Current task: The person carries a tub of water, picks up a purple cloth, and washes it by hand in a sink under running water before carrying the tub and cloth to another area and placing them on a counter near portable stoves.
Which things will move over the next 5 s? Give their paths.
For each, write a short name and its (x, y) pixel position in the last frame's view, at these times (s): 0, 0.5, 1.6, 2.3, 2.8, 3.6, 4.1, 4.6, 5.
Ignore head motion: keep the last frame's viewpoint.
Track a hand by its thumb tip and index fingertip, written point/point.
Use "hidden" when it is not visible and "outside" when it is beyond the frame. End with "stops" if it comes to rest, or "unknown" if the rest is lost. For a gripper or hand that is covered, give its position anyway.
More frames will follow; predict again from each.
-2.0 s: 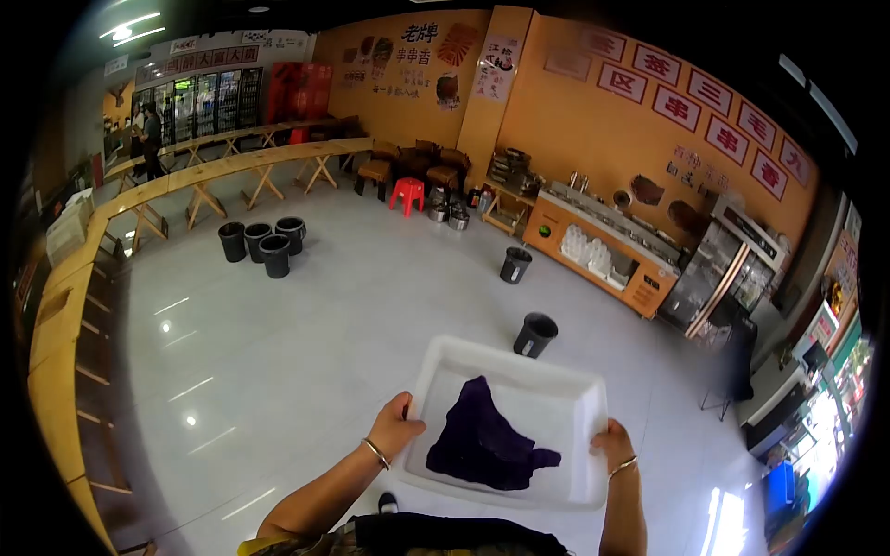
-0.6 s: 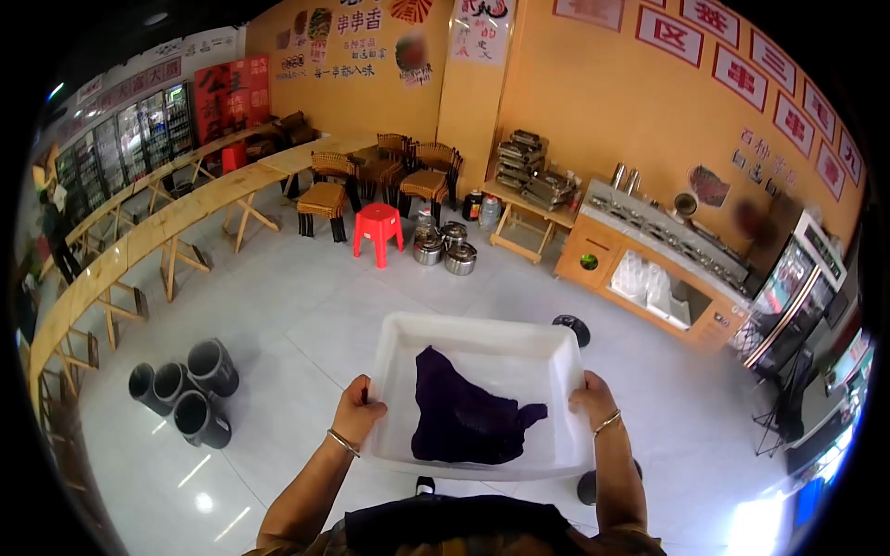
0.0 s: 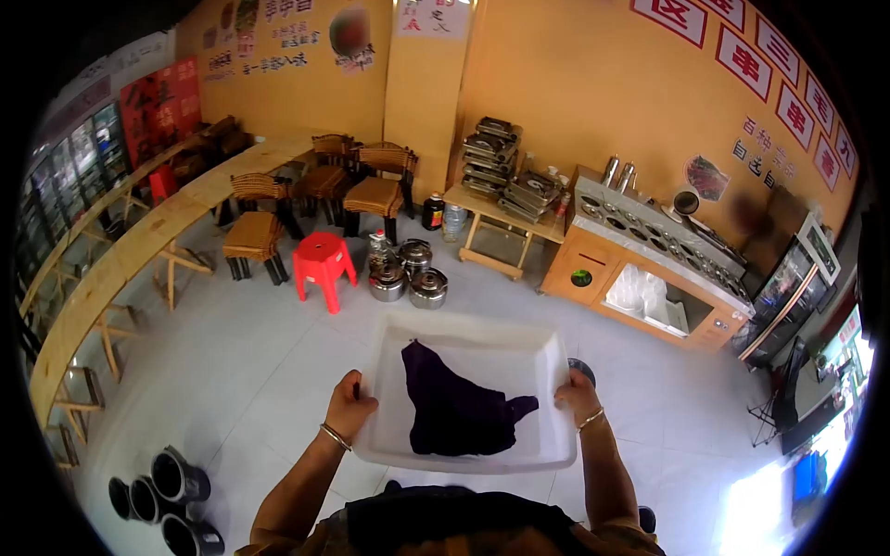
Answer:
white plastic tub: (466, 392) (462, 251) (462, 193) (467, 190) (472, 188) (473, 191) stops
purple cloth: (458, 409) (459, 251) (462, 190) (466, 187) (471, 185) (471, 189) (469, 192) stops
left hand: (374, 401)/(368, 394) (403, 249)/(401, 244) (423, 193)/(421, 195) (439, 182)/(435, 185) (443, 182)/(440, 185) (459, 199)/(459, 203) (458, 204)/(459, 206) (458, 205)/(459, 207) (469, 211)/(469, 213)
right hand: (558, 392)/(556, 383) (517, 258)/(520, 254) (491, 200)/(494, 200) (493, 204)/(495, 204) (493, 206)/(497, 209) (536, 229)/(530, 230) (539, 213)/(537, 206) (536, 224)/(532, 222) (504, 230)/(501, 235)

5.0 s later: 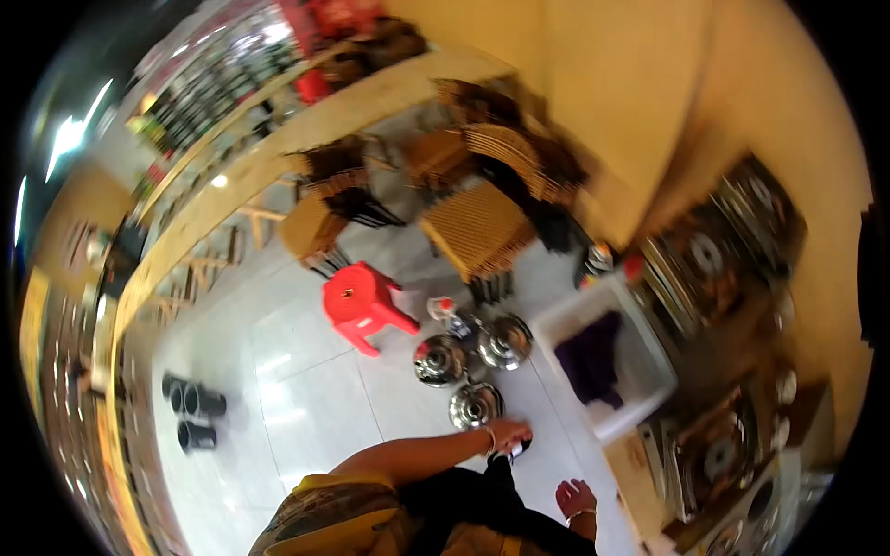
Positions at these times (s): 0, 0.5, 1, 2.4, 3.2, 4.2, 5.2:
square wooden folding table: (323, 122) (323, 122) (323, 122) (323, 122) (248, 192) (235, 265) (234, 402)
left hand: (525, 442)/(532, 435) (273, 501)/(282, 491) (231, 484)/(238, 479) (196, 239)/(204, 249) (209, 239)/(213, 240) (193, 322)/(197, 322) (221, 481)/(226, 481)
right hand: (582, 479)/(573, 480) (384, 488)/(389, 464) (368, 445)/(364, 439) (246, 205)/(254, 216) (246, 208)/(251, 211) (226, 304)/(231, 309) (257, 460)/(266, 463)

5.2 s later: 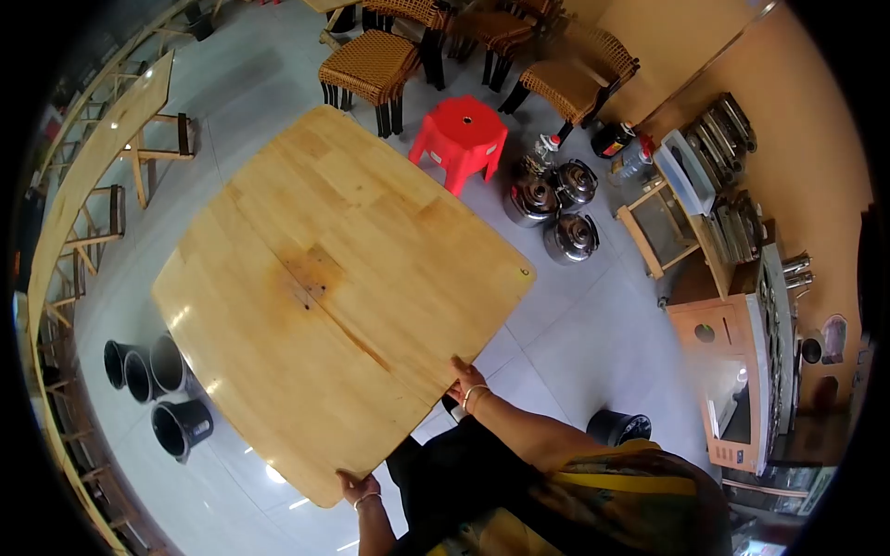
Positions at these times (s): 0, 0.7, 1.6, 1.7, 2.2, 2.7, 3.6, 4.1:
square wooden folding table: (327, 292) (471, 422) (530, 475) (529, 472) (513, 467) stops
left hand: (334, 472)/(339, 464) (483, 550)/(484, 540) outside outside outside (629, 539)/(622, 537) (642, 481)/(640, 478) (655, 483)/(648, 484)
right hand: (452, 357)/(452, 361) (583, 454)/(577, 452) (610, 515)/(601, 513) (608, 517)/(599, 515) (657, 516)/(654, 516) (696, 484)/(694, 482) (716, 399)/(713, 397) (717, 347)/(713, 347)

